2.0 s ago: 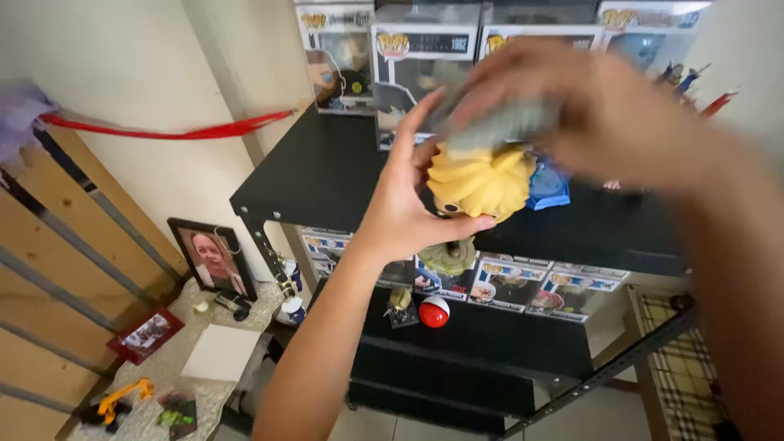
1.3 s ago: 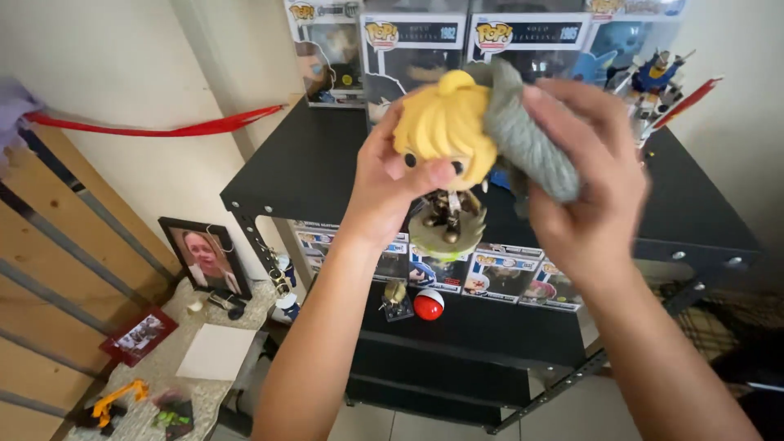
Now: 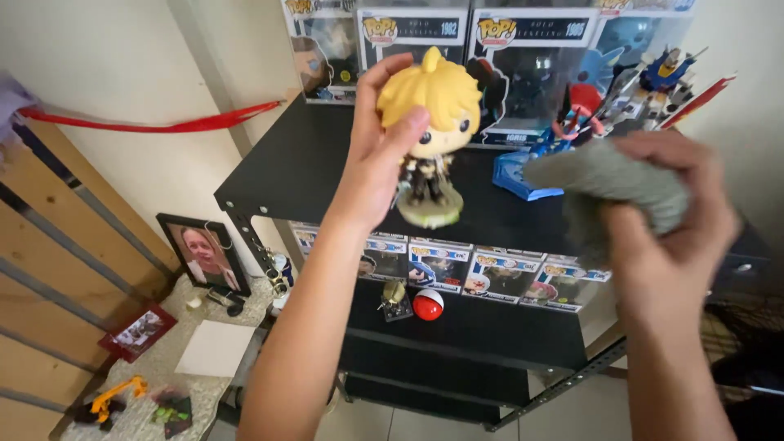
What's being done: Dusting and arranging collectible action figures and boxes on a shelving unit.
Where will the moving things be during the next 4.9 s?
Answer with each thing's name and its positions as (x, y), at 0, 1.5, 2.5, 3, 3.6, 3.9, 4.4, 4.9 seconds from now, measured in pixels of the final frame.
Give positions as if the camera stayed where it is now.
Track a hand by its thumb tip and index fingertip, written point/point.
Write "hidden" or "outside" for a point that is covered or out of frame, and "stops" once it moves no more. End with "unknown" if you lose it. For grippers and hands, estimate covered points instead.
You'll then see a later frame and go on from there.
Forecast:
yellow-haired Funko Pop figure: (431, 132) (421, 137) (412, 132) (408, 131) (391, 124) outside outside outside
gray-green dusting cloth: (612, 190) (446, 169) (448, 168) (446, 171) (468, 156) (472, 165) stops
left hand: (421, 118)/(407, 59) (423, 205)/(416, 135) (415, 197)/(380, 106) (417, 198)/(403, 134) (407, 194)/(412, 161) (462, 75)/(451, 42) (537, 13)/outside (553, 6)/outside
right hand: (623, 207)/(633, 155) (473, 188)/(460, 166) (461, 185)/(434, 154) (462, 186)/(438, 158) (469, 169)/(473, 139) (474, 178)/(476, 145) (477, 182)/(471, 148) (477, 180)/(468, 146)

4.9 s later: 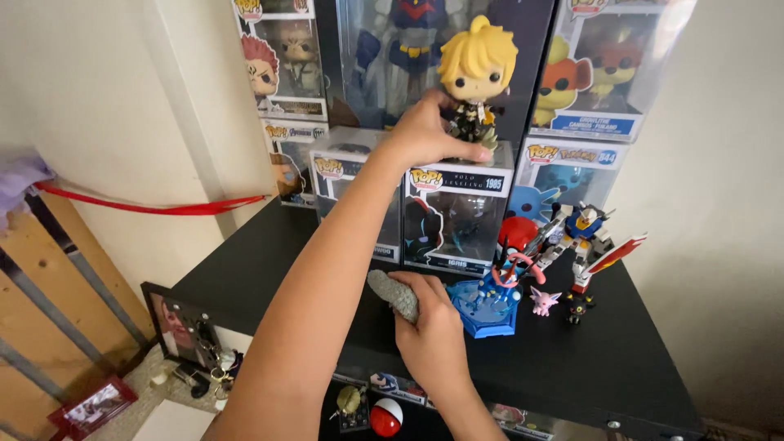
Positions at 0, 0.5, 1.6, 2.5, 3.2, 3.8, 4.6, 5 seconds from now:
gray-green dusting cloth: (394, 294) (394, 298) (326, 382) outside (356, 286) (331, 264) (361, 304) (362, 298)
small blond figure in black outfit: (350, 407) (350, 407) (350, 407) (285, 433) (358, 271) (361, 278) (352, 268) (356, 270)
left hand: (485, 157)/(453, 105) (472, 143)/(415, 78) (280, 407)/(271, 382) outside/(268, 403) (337, 271)/(337, 231) (344, 276)/(344, 235) (320, 323)/(314, 245) (325, 327)/(328, 249)
right hand: (403, 309)/(395, 275) (401, 314)/(396, 280) (331, 414)/(324, 379) outside/(294, 434) (355, 283)/(363, 256) (360, 278)/(330, 239) (381, 322)/(345, 293) (381, 320)/(350, 291)

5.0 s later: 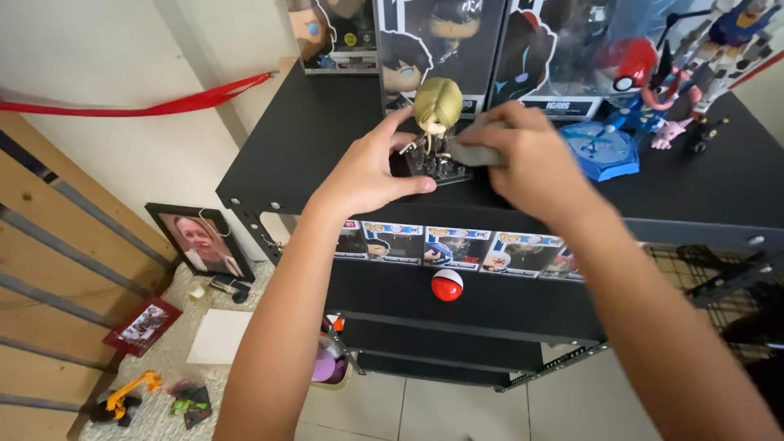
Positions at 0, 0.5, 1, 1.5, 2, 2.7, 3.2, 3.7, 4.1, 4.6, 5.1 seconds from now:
gray-green dusting cloth: (475, 149) (471, 179) (474, 175) (462, 172) (508, 171) (466, 187) (469, 171) (481, 174) (580, 128) (490, 163) (526, 137)
small blond figure in black outfit: (436, 129) (439, 124) (439, 109) (446, 108) (444, 111) (462, 110) (486, 115) (486, 116) (475, 109) (446, 117) (439, 118)
left hand: (434, 190)/(411, 104) (442, 185)/(426, 158) (441, 183)/(426, 144) (455, 187)/(425, 127) (449, 183)/(409, 79) (458, 185)/(425, 141) (450, 182)/(448, 148) (448, 183)/(447, 149) (479, 170)/(435, 121) (422, 159)/(417, 88) (410, 150)/(424, 128)
right hand: (501, 171)/(461, 145) (486, 180)/(462, 148) (498, 179)/(453, 140) (496, 181)/(470, 150) (542, 182)/(506, 148) (493, 199)/(484, 148) (501, 186)/(469, 155) (506, 188)/(494, 150) (588, 143)/(618, 109) (515, 128)/(499, 95) (469, 159)/(463, 140)

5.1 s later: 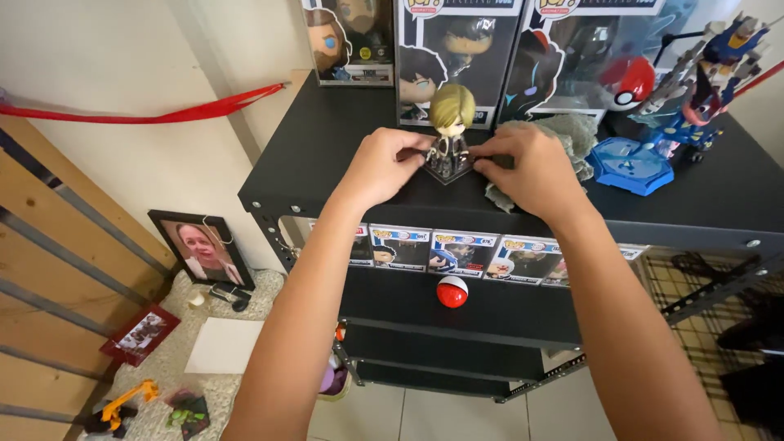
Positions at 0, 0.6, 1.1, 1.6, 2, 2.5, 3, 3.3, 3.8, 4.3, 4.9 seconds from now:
small blond figure in black outfit: (450, 130) (449, 129) (449, 129) (447, 127) (446, 125) (447, 126) (440, 127) outside outside outside outside
left hand: (420, 160)/(434, 140) (440, 170)/(435, 152) (440, 168)/(431, 153) (454, 162)/(438, 129) (445, 155)/(428, 138) (446, 155)/(432, 134) (445, 181)/(417, 129) (460, 88)/(422, 26) outside outside outside
right hand: (479, 169)/(473, 151) (460, 169)/(470, 157) (456, 169)/(469, 153) (474, 124)/(485, 69) (449, 114)/(451, 76) (478, 110)/(475, 70) (468, 172)/(464, 145) (495, 75)/(496, 47) outside outside outside

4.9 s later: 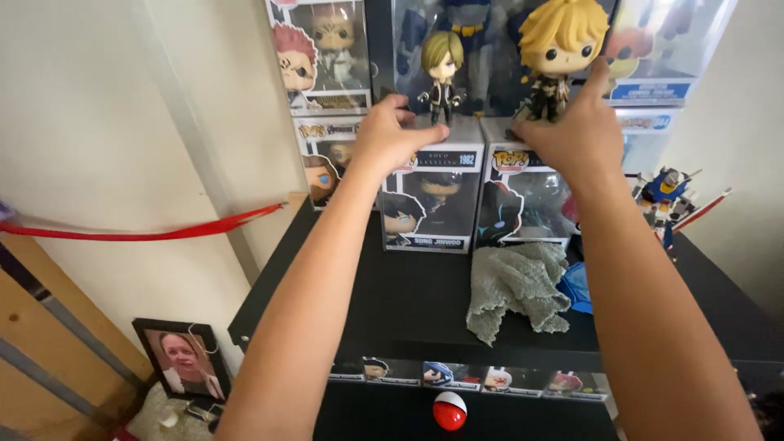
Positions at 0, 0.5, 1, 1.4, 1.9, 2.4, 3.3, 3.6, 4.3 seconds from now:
yellow-haired Funko Pop figure: (559, 59) (557, 57) (543, 113) (543, 113) (543, 113) (543, 113) (543, 113) (543, 113) hidden
gray-green dusting cloth: (517, 289) (517, 289) (508, 264) (427, 310) (742, 416) outside (508, 271) (480, 298) (480, 298)
small blond figure in black outfit: (441, 81) (444, 79) (452, 106) hidden hidden hidden hidden hidden hidden
red and white Poké Ball: (450, 410) (450, 410) (450, 410) (450, 410) (450, 410) (454, 415) (475, 235) (520, 259) (424, 254)
left hand: (445, 132)/(406, 100) (451, 132)/(403, 96) (393, 270)/(373, 235) (395, 327)/(389, 303) (477, 407)/(469, 377) (470, 437)/(445, 388) (447, 240)/(483, 229) (524, 269)/(500, 226) (445, 279)/(405, 227)
right hand: (519, 128)/(611, 58) (522, 130)/(632, 57) (460, 286)/(475, 268) (438, 354)/(416, 333) outside/(766, 426) outside (514, 294)/(525, 251) (522, 299)/(543, 226) (473, 324)/(476, 276)

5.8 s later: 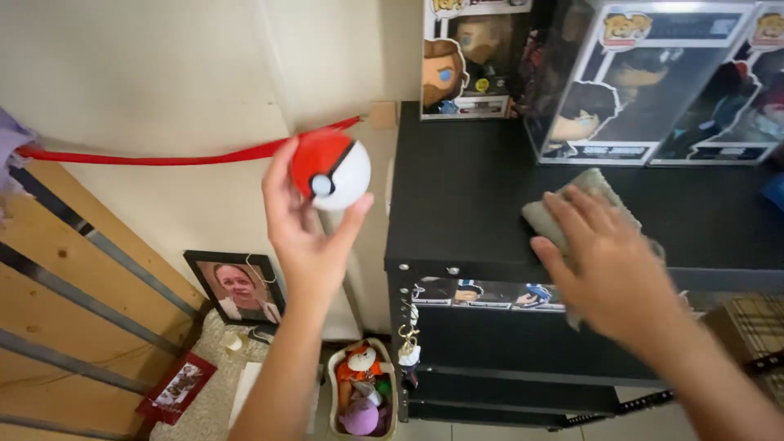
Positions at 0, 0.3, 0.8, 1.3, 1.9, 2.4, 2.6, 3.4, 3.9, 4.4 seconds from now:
gray-green dusting cloth: (578, 211) (482, 162) (474, 231) (553, 253) (558, 275) outside outside outside outside outside
red and white Poké Ball: (330, 170) (345, 236) (355, 191) (514, 289) (560, 259) (617, 189) (668, 193) outside stops
left hand: (370, 199)/(294, 142) (380, 264)/(315, 213) (392, 217)/(327, 150) (528, 323)/(505, 240) (586, 302)/(527, 228) (646, 231)/(586, 147) (691, 240)/(644, 144) (765, 182)/outside (766, 185)/outside (756, 186)/outside
right hand: (547, 233)/(565, 191) (454, 161)/(467, 136) (496, 237)/(461, 219) (527, 251)/(522, 223) (676, 247)/(610, 211) outside outside outside outside outside

